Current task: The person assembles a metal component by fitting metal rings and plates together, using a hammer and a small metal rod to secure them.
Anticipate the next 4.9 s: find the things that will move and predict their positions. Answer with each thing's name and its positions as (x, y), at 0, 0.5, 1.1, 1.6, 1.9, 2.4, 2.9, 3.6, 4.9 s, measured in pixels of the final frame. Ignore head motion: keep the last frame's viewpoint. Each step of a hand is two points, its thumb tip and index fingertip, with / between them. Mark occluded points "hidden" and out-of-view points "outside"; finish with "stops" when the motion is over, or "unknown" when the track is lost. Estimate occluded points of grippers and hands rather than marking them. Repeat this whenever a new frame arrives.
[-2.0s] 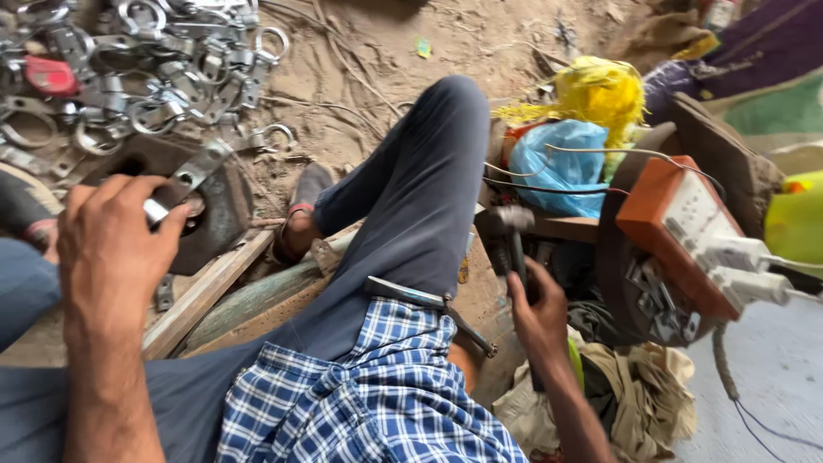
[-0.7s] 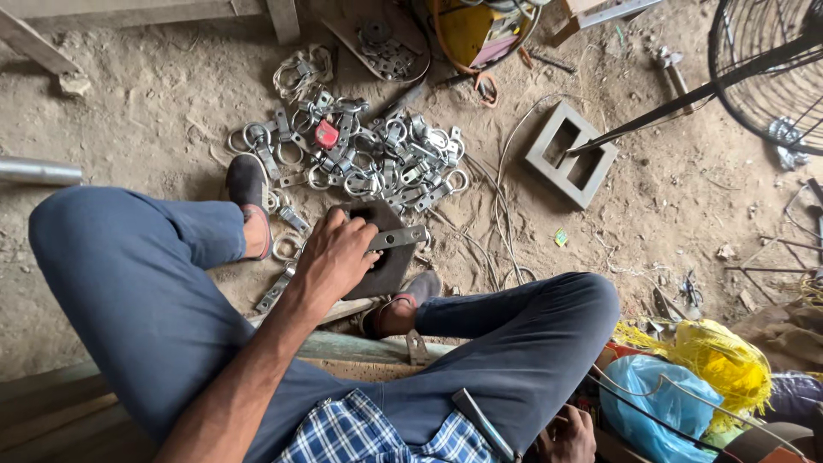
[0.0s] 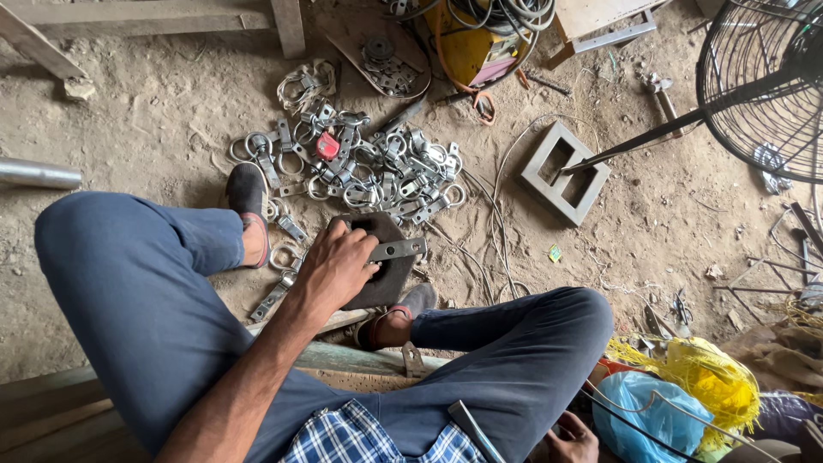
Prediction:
steel ring clamp with flat tab: (392, 250) (390, 250) (382, 250) (374, 251) stops
square metal plate: hidden hidden (417, 249) (386, 208) (380, 195) (365, 191) stops
small flat yellowish metal rod: hidden hidden (422, 265) (442, 259) (435, 260) stops
left hand: (375, 270)/(368, 243) (377, 251)/(371, 231) (415, 263)/(417, 248) (384, 219)/(381, 195) (388, 222)/(366, 167) (380, 213)/(351, 172) (368, 203)/(357, 159) (381, 215)/(357, 170) (378, 214)/(356, 165)
right hand: (537, 417)/(552, 405) (600, 412)/(609, 410) (440, 244)/(437, 233) (455, 255)/(443, 258) (443, 254)/(432, 261) stops

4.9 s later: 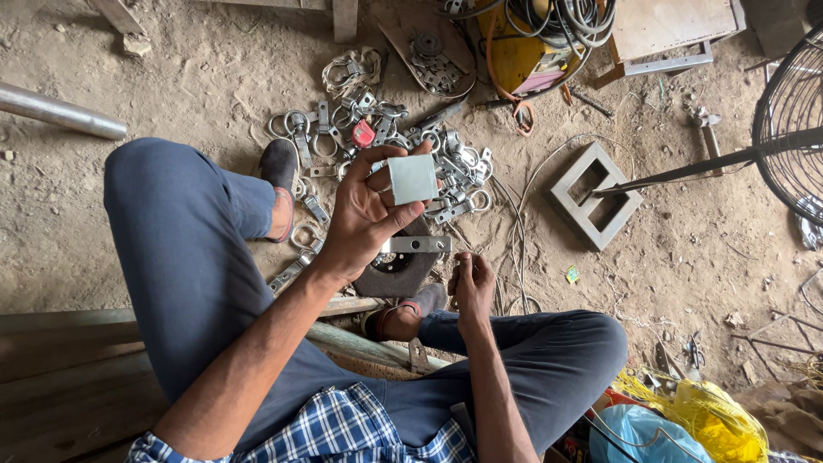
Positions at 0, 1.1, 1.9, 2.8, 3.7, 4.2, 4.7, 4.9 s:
square metal plate: (413, 179) (399, 161) (401, 165) (381, 170) (394, 155) (393, 168) (411, 237) (415, 239)
left hand: (421, 208)/(406, 156) (405, 184)/(399, 142) (412, 189)/(406, 153) (377, 174)/(376, 157) (367, 178)/(394, 139) (394, 177)/(397, 155) (403, 220)/(416, 223) (393, 236)/(410, 230)

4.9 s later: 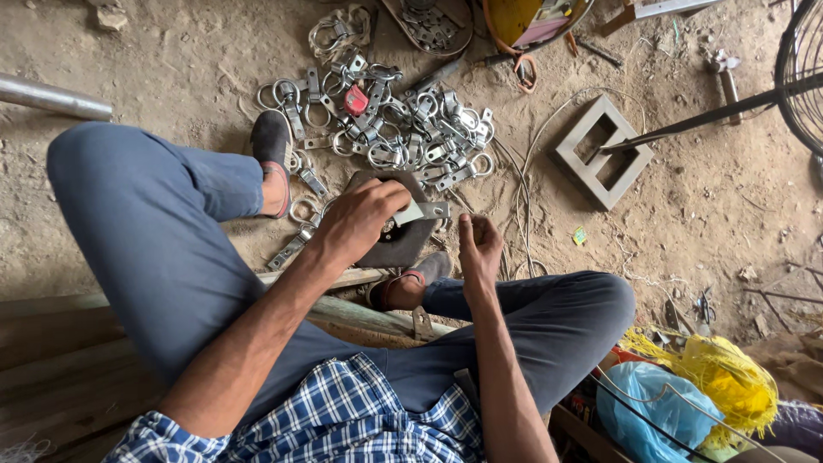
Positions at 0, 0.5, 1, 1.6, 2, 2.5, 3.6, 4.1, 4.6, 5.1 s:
steel ring clamp with flat tab: (430, 211) (434, 211) (408, 198) (410, 195) (431, 204) (437, 205) stops
square metal plate: (408, 211) (416, 206) (401, 176) (401, 169) (409, 208) stops
left hand: (384, 209)/(402, 202) (411, 227)/(411, 199) (399, 198)/(400, 177) (400, 193)/(401, 176) (408, 228)/(412, 211) (415, 226)/(418, 200) (414, 232)/(418, 218) stops
right hand: (464, 215)/(460, 223) (443, 218)/(436, 198) (445, 204)/(436, 195) (444, 205)/(438, 196) (445, 215)/(436, 196) (446, 214)/(448, 190) (449, 221)/(453, 203) (445, 220)/(449, 195) stops

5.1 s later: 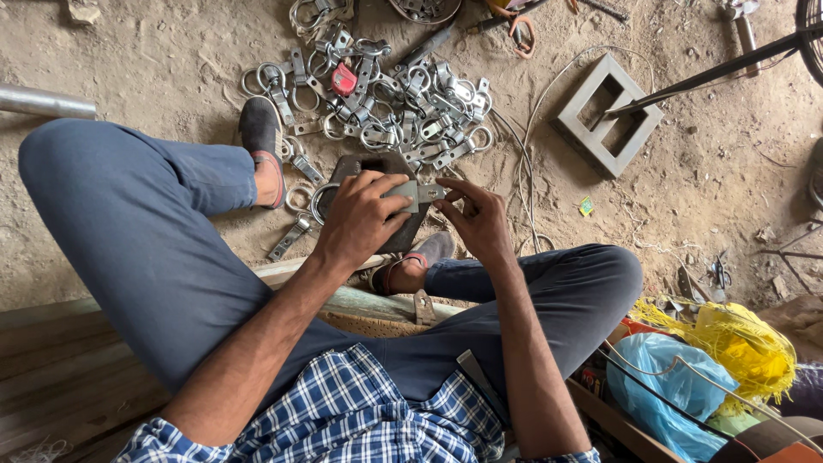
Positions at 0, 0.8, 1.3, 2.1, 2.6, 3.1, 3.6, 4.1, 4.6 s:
right hand: (437, 206)/(442, 178) (431, 204)/(437, 200) (429, 208)/(434, 201) (430, 211)/(436, 205) (432, 211)/(436, 206) (442, 210)/(448, 193) (419, 221)/(425, 207) stops

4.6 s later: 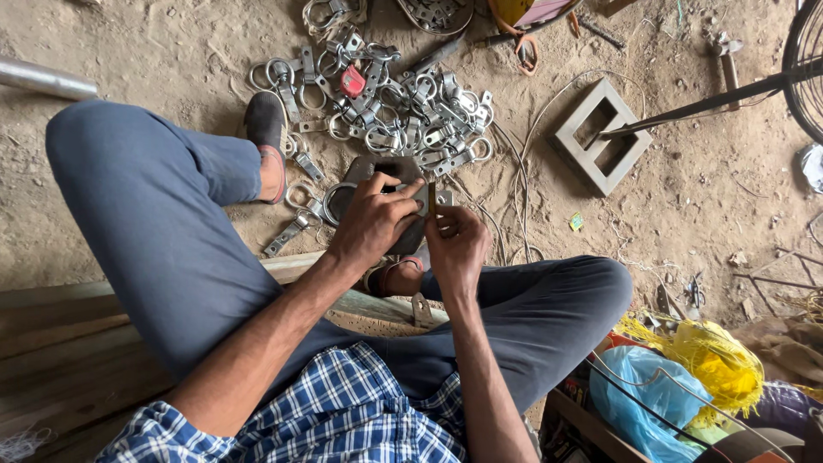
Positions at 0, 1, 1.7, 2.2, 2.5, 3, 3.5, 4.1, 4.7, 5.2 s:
small flat yellowish metal rod: (432, 199) (428, 202) (427, 211) (430, 192) (432, 190) (437, 200) (428, 216) (459, 198) (435, 199) (429, 200)
right hand: (431, 221)/(437, 211) (428, 223)/(433, 220) (428, 223)/(435, 217) (431, 218)/(439, 218) (436, 214)/(448, 213) (428, 211)/(438, 208) (430, 221)/(441, 215) (466, 206)/(460, 197) (436, 205)/(441, 205) (430, 208)/(434, 209)

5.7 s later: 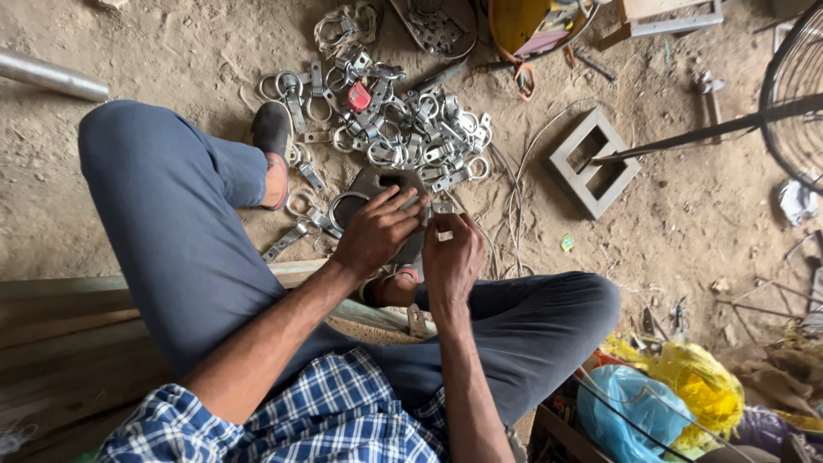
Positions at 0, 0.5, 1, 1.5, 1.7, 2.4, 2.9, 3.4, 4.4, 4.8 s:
small flat yellowish metal rod: (431, 213) (431, 215) (446, 248) (462, 246) (456, 221) (436, 213) (446, 216) (433, 216) (434, 201) (439, 221)
right hand: (433, 219)/(436, 223) (433, 218)/(437, 221) (448, 255)/(452, 252) (462, 243)/(464, 237) (455, 228)/(464, 219) (432, 219)/(437, 213) (442, 232)/(445, 224) (436, 221)/(438, 219) (432, 209)/(438, 211) (437, 221)/(446, 220)

